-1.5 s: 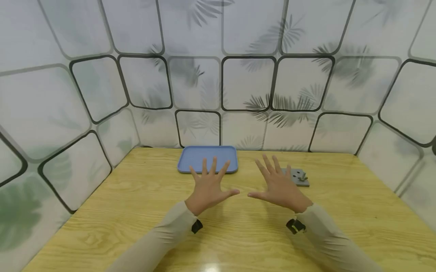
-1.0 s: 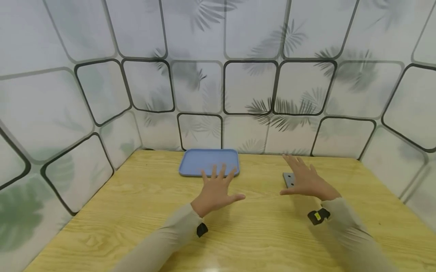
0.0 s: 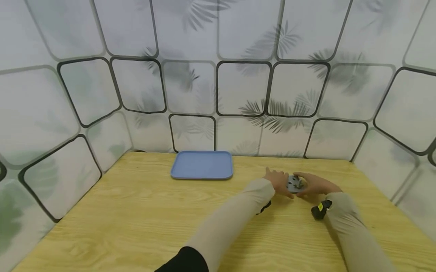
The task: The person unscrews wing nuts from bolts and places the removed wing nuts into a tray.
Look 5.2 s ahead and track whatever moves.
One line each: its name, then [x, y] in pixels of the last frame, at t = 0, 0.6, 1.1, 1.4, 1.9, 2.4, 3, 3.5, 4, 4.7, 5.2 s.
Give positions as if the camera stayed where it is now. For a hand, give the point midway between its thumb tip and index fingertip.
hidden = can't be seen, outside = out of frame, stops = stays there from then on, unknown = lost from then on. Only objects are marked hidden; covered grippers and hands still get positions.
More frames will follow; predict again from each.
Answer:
gray perforated plate with bolt: [294, 184] [294, 184] [295, 180] [292, 175] [283, 169] [276, 164] [265, 156] [264, 157] [267, 158] [268, 158] [264, 161]
brass wing nut: [299, 186] [299, 186] [297, 183] [296, 177] [289, 171] [280, 162] [263, 155] [260, 156] [261, 156] [261, 157] [258, 160]
left hand: [290, 187] [289, 187] [288, 185] [288, 177] [281, 171] [276, 167] [264, 156] [262, 157] [263, 157] [258, 157] [258, 158]
right hand: [293, 185] [292, 184] [294, 179] [293, 173] [287, 166] [280, 155] [264, 150] [262, 151] [262, 151] [263, 152] [260, 154]

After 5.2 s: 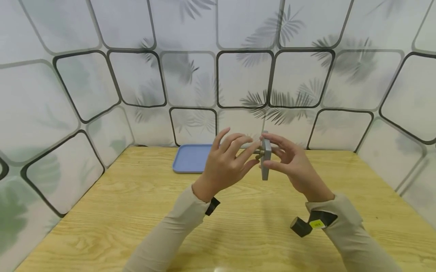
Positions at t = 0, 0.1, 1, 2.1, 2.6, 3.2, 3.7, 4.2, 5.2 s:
gray perforated plate with bolt: [266, 156] [266, 158] [261, 160] [262, 156] [257, 156] stops
brass wing nut: [260, 153] [260, 154] [255, 158] [256, 154] [251, 154] stops
left hand: [259, 152] [259, 152] [253, 158] [254, 151] [248, 155] [248, 154] [252, 156] [247, 149] [250, 152]
right hand: [262, 148] [262, 148] [257, 153] [258, 148] [254, 148] stops

